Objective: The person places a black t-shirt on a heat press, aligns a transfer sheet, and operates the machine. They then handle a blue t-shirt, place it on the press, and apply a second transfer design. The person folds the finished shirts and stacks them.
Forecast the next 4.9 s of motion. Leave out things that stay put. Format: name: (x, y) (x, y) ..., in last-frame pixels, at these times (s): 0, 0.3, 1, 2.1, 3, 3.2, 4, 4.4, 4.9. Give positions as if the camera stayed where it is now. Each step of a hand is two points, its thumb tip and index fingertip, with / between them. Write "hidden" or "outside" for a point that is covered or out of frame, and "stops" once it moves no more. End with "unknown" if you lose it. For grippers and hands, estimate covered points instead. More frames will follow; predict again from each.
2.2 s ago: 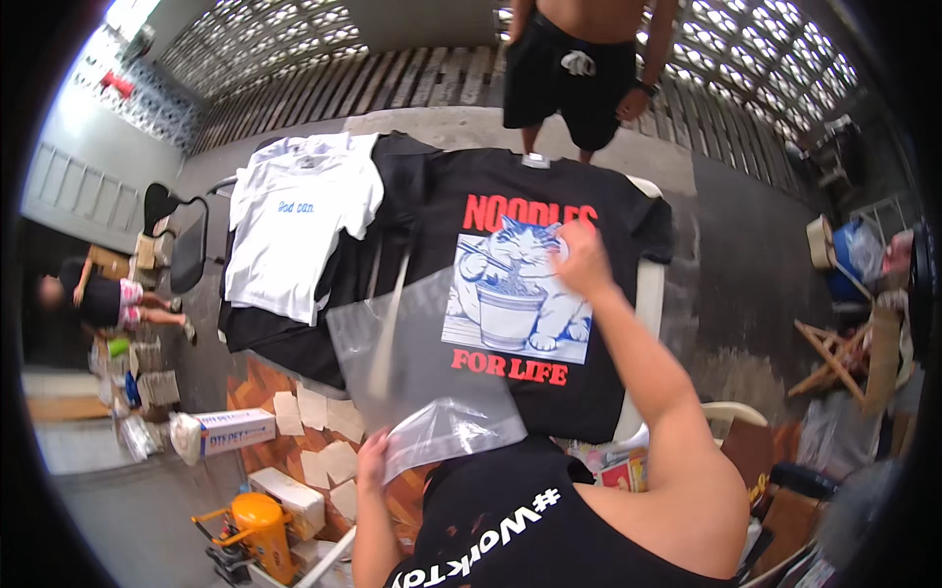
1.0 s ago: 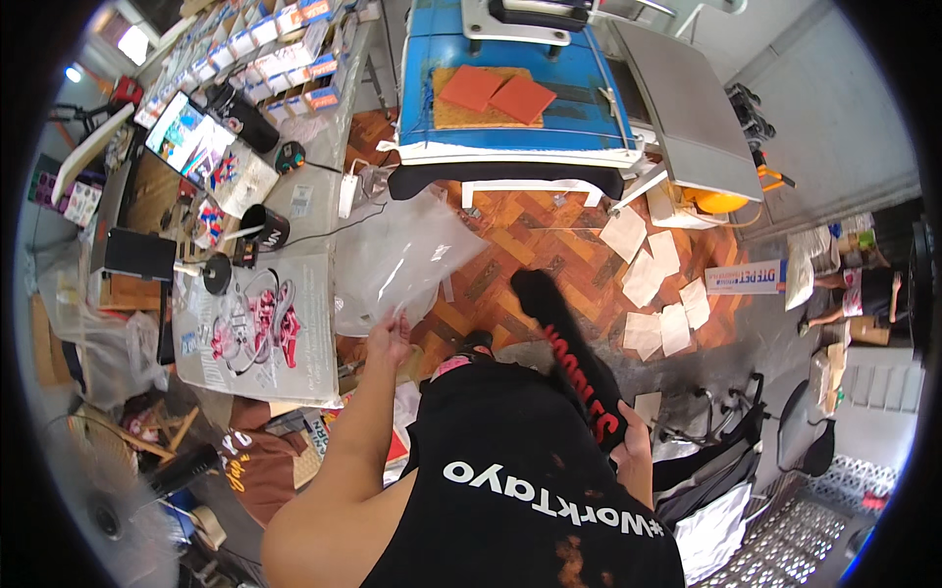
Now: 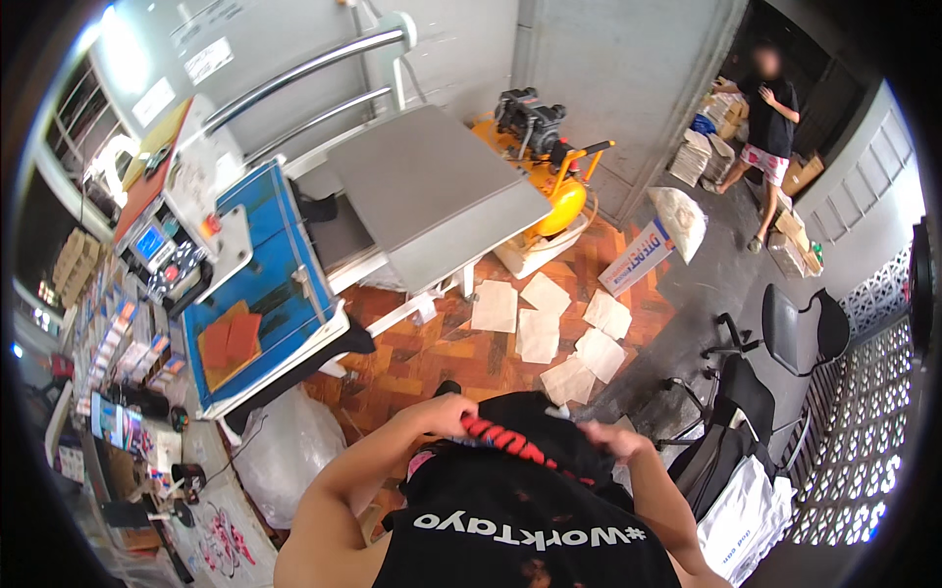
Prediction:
black t-shirt with noodles cat print: (523, 437) (545, 375) (471, 212) (412, 146) (417, 149) (422, 146) (421, 139) (420, 138) (415, 108)
left hand: (471, 435)/(472, 425) (483, 436)/(480, 422) (411, 305)/(387, 316) (318, 152)/(303, 153) (373, 276)/(384, 285) (370, 294)/(383, 298) (363, 276)/(378, 279) (318, 191)/(317, 201) (297, 178)/(277, 187)
right hand: (579, 427)/(561, 436) (570, 400)/(557, 389) (601, 287)/(593, 276) (423, 100)/(433, 98) (520, 186)/(534, 205) (534, 190)/(543, 206) (514, 179)/(508, 203) (460, 117)/(460, 128) (469, 109)/(482, 102)

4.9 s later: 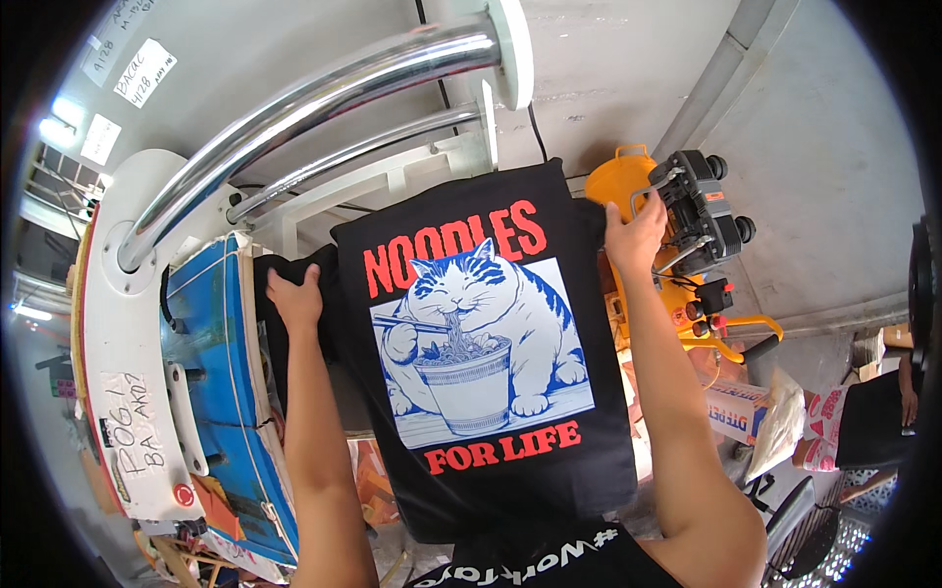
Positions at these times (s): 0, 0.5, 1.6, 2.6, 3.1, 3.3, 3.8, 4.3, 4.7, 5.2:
black t-shirt with noodles cat print: (483, 353) (482, 369) (426, 563) (246, 579) stops
blue and white heat press head: (184, 397) (184, 397) (184, 397) (199, 398) (261, 432) (336, 298) (344, 444) (394, 386) (411, 387) (386, 439)
left hand: (302, 262)/(275, 270) (390, 252)/(373, 224) (346, 546)/(340, 543) (223, 486)/(186, 467) outside/(487, 578) (401, 565)/(398, 561) (400, 579)/(402, 576) (371, 548)/(375, 548) (373, 530)/(376, 529) (343, 507)/(354, 511)
right hand: (619, 199)/(646, 192) (526, 205)/(548, 171) (447, 485)/(451, 448) (609, 554)/(614, 552) (531, 563)/(535, 558) (517, 565)/(521, 560) (298, 476)/(374, 523) (466, 439)/(639, 480) (513, 438)/(673, 445) (494, 476)/(668, 511)

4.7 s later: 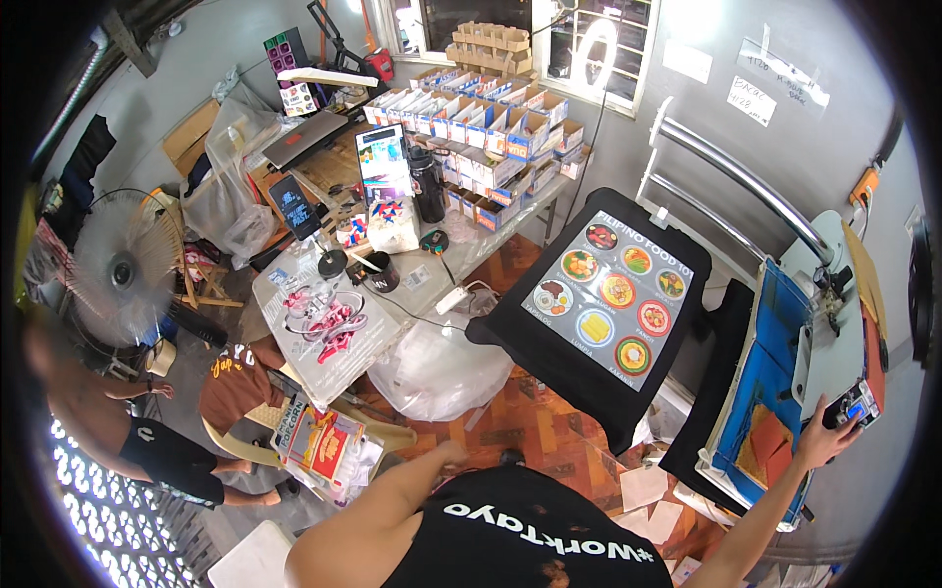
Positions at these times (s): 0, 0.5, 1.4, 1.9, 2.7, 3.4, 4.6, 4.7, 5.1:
blue and white heat press head: (802, 367) (797, 375) (771, 379) stops
black t-shirt with food plates print: (611, 301) (611, 301) (601, 278) (389, 402) outside outside stops
left hand: (466, 461)/(462, 462) (490, 421)/(487, 433) (466, 299)/(481, 292) (281, 524)/(282, 514) outside outside (332, 466)/(339, 477) (333, 462)/(335, 473) (328, 459)/(327, 458)
right hand: (828, 398)/(859, 413) (824, 405)/(864, 416) (732, 322)/(717, 304) (324, 162)/(320, 154) (295, 551)/(294, 536) (535, 464)/(538, 463) (512, 455)/(518, 458) (482, 455)/(490, 453) (462, 417)/(466, 418)

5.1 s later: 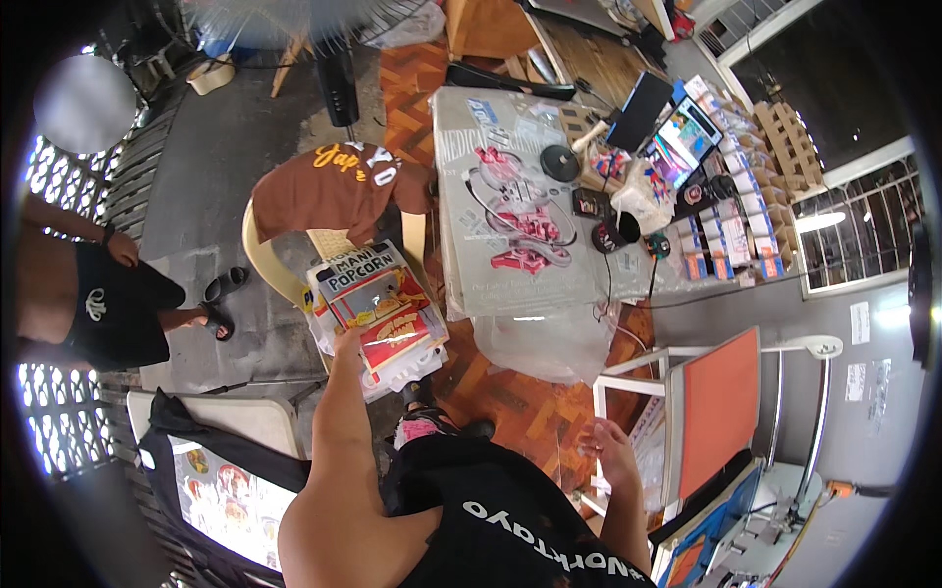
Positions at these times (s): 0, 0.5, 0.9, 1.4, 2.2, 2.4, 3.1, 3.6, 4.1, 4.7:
popcorn design transfer sheet: (374, 306) (387, 315) (539, 405) (534, 330) (523, 197) stops
navy blue t-shirt: hidden hidden (542, 296) (603, 416) (562, 465) (572, 487) (486, 562) (485, 544) (548, 503) (683, 454)
left hand: (363, 329)/(357, 324) (358, 312)/(356, 298) (477, 410)/(492, 361) (500, 306)/(499, 293) (549, 309)/(551, 285) (616, 459)/(627, 442) (505, 548)/(518, 534) (497, 541)/(504, 527) (584, 527)/(594, 521) (700, 386)/(711, 397)
right hand: (595, 427)/(587, 423) (526, 451)/(523, 450) (531, 406)/(514, 405) (610, 400)/(597, 393) (580, 425)/(567, 414) (603, 490)/(596, 475) (489, 558)/(484, 559) (445, 576)/(439, 562) (497, 520)/(507, 512) (647, 540)/(653, 545)

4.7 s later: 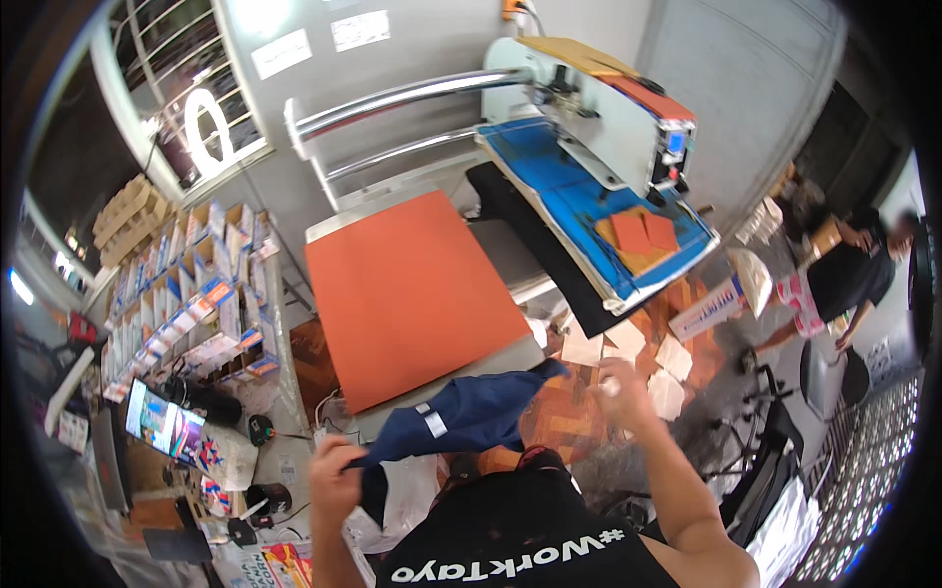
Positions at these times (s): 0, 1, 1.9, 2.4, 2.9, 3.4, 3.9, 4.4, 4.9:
navy blue t-shirt: (456, 416) (444, 357) (460, 371) (405, 299) (425, 329) (430, 348) (434, 326) (441, 337) (416, 322)
small red rubber pad: (630, 232) (630, 232) (630, 232) (630, 232) (630, 232) (630, 232) (630, 232) (630, 235) (434, 358)
left hand: (357, 467)/(364, 453) (236, 444)/(233, 429) (264, 442)/(260, 437) (277, 275)/(262, 261) (317, 359)/(336, 358) (312, 411)/(322, 427) (311, 352)/(296, 332) (396, 328)/(389, 306) (422, 354)/(422, 335)
right hand: (590, 391)/(597, 379) (586, 282)/(584, 268) (591, 311)/(586, 300) (481, 187)/(481, 174) (522, 274)/(507, 287) (548, 313)/(546, 319) (546, 292)/(546, 286) (625, 250)/(657, 246) (440, 354)/(437, 346)

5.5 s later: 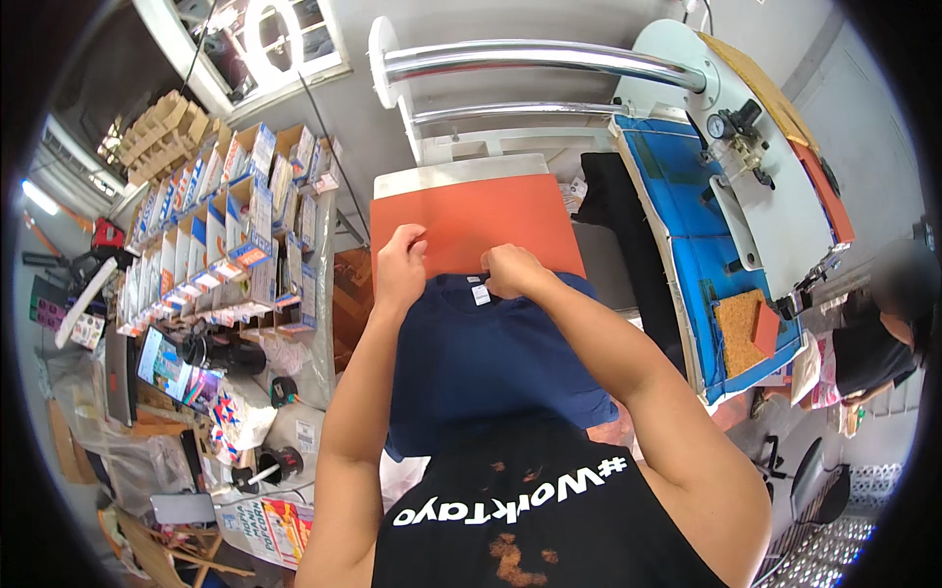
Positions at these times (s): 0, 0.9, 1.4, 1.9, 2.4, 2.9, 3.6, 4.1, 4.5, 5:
left hand: (421, 243)/(424, 229) (455, 283)/(442, 281) (459, 282)/(454, 271) (464, 326)/(463, 272) (461, 322)/(464, 277) (443, 315)/(441, 309) (473, 322)/(468, 301) (472, 325)/(470, 293) (457, 329)/(448, 306) (339, 449)/(332, 446)
right hand: (497, 282)/(490, 272) (496, 278)/(495, 272) (500, 282)/(504, 270) (537, 304)/(550, 272) unknown

